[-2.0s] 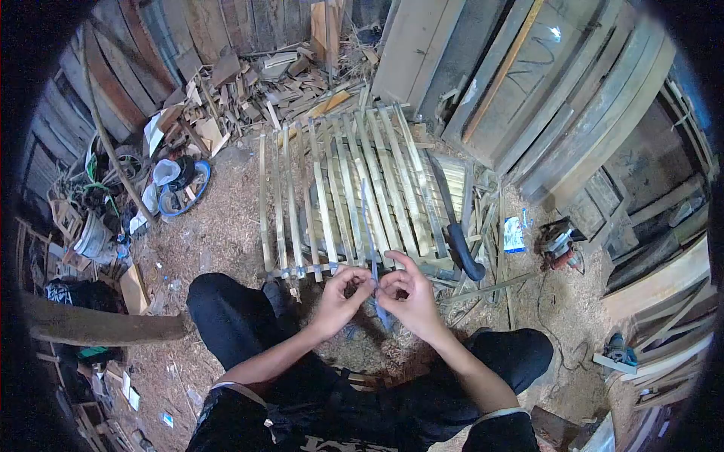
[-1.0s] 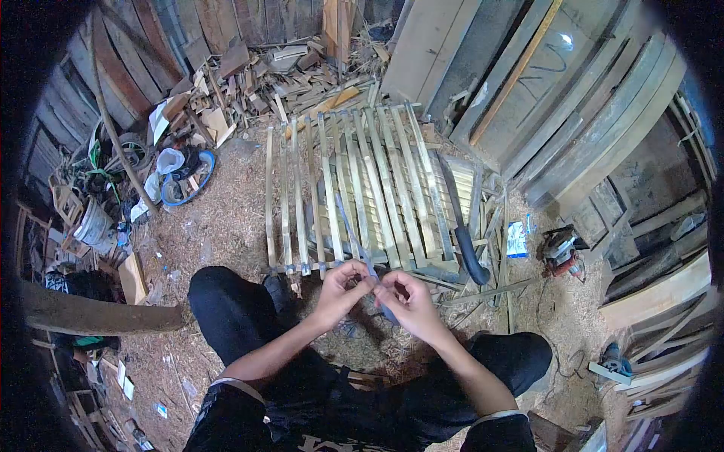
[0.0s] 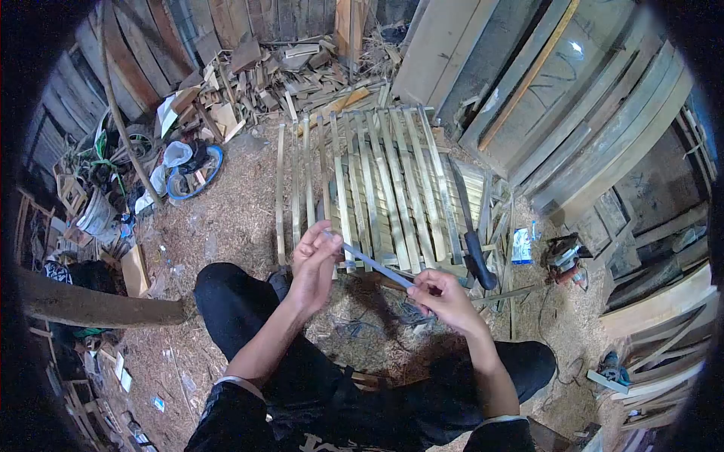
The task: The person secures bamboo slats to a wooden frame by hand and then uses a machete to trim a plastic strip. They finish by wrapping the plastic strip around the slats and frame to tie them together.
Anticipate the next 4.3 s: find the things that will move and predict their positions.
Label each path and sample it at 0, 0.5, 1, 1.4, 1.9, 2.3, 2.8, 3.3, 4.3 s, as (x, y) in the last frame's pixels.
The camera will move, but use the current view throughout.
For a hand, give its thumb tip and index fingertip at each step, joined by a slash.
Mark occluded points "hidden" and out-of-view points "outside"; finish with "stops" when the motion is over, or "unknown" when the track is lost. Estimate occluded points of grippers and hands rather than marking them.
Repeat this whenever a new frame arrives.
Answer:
blue-grey plastic strip: (374, 264) (388, 245) (373, 256) (372, 244) (391, 282) (390, 271) (390, 278) (391, 278) (397, 277)
left hand: (337, 237)/(330, 220) (336, 240)/(309, 211) (344, 249)/(349, 248) (306, 225)/(307, 224) (396, 292)/(396, 275) (373, 276)/(367, 269) (382, 279)/(386, 260) (381, 289)/(385, 263) (386, 283)/(387, 274)
right hand: (408, 291)/(411, 292) (418, 277)/(421, 274) (420, 280)/(421, 277) (439, 271)/(437, 269) (408, 286)/(404, 285) (428, 275)/(422, 275) (414, 285)/(412, 274) (417, 284)/(414, 275) (406, 280)/(410, 272)

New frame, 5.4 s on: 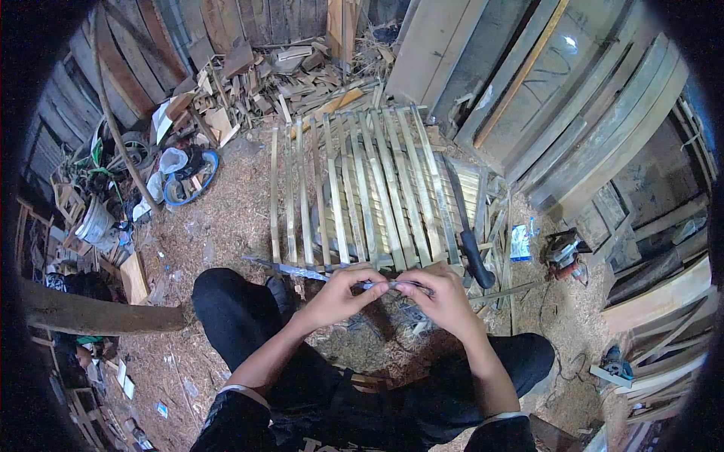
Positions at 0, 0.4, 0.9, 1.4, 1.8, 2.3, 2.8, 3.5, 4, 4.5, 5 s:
blue-grey plastic strip: (389, 285) (394, 283) (393, 275) (392, 290) (396, 271) (413, 290) (407, 270) (412, 287) (406, 279) (396, 283) (411, 270)
left hand: (386, 291)/(385, 286) (384, 294)/(374, 294) (366, 287)/(358, 287) (383, 296)/(374, 293) (342, 275)/(332, 272) (397, 306)/(405, 276) (356, 265)/(356, 266) (394, 297)/(397, 290) (373, 292)/(372, 295) (369, 289)/(371, 287) (336, 264)/(339, 241)
right hand: (401, 288)/(403, 280) (416, 282)/(419, 277) (435, 272)/(437, 268) (403, 291)/(403, 286) (447, 276)/(449, 274) (410, 293)/(416, 284) (444, 277)/(449, 278) (421, 290)/(428, 288) (446, 271)/(451, 259) (419, 287)/(419, 283) (465, 274)/(461, 272)

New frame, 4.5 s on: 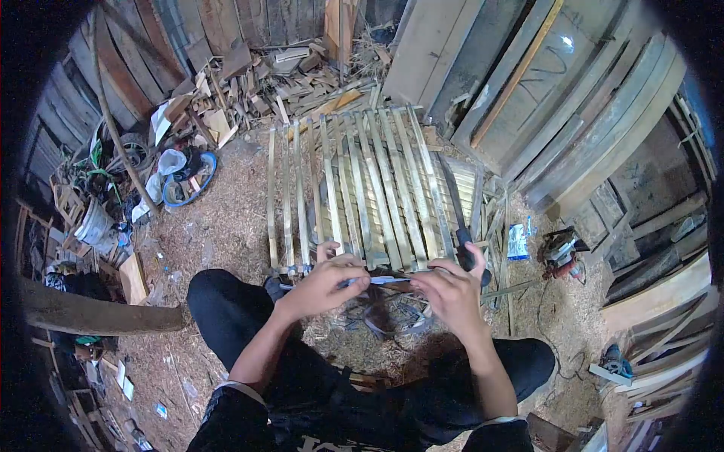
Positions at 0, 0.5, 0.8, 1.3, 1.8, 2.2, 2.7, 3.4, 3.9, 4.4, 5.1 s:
blue-grey plastic strip: (391, 280) (406, 267) (408, 272) (398, 277) (421, 248) (390, 271) (449, 291) (390, 271) (392, 273) (369, 240) (395, 276)
left hand: (364, 287)/(366, 285) (331, 262)/(335, 239) (388, 292)/(394, 257) (387, 289)/(391, 284) (354, 260)/(355, 256) (369, 275)/(371, 270) (321, 260)/(320, 257) (367, 278)/(372, 270) (372, 277)/(384, 259) (291, 229)/(291, 225) (380, 278)/(385, 270)
right hand: (414, 284)/(414, 280) (460, 271)/(456, 269) (431, 275)/(427, 269) (409, 289)/(405, 282) (472, 254)/(468, 244) (404, 280)/(406, 268) (477, 260)/(478, 257) (407, 281)/(409, 273) (411, 280)/(410, 271) (448, 264)/(448, 262) (409, 282)/(410, 276)

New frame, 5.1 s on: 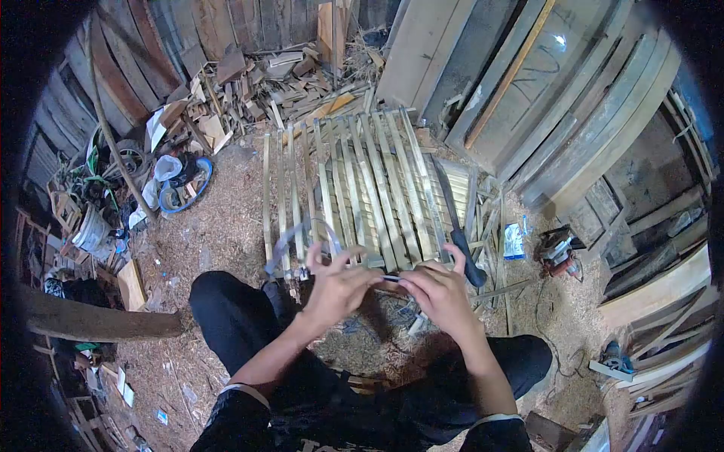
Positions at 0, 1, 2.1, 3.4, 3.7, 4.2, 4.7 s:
blue-grey plastic strip: (389, 278) (375, 252) (377, 259) (393, 273) (390, 275) (376, 253) (391, 276)
left hand: (375, 280)/(379, 272) (320, 243)/(323, 238) (323, 249)/(323, 247) (369, 276)/(368, 245) (364, 270)/(372, 265) (303, 233)/(303, 221) (368, 271)/(380, 270)
right hand: (404, 284)/(404, 278) (426, 265)/(428, 264) (433, 277)/(438, 276) (419, 285)/(421, 282) (406, 288)/(408, 283) (429, 284)/(430, 283) (409, 287)/(411, 284)

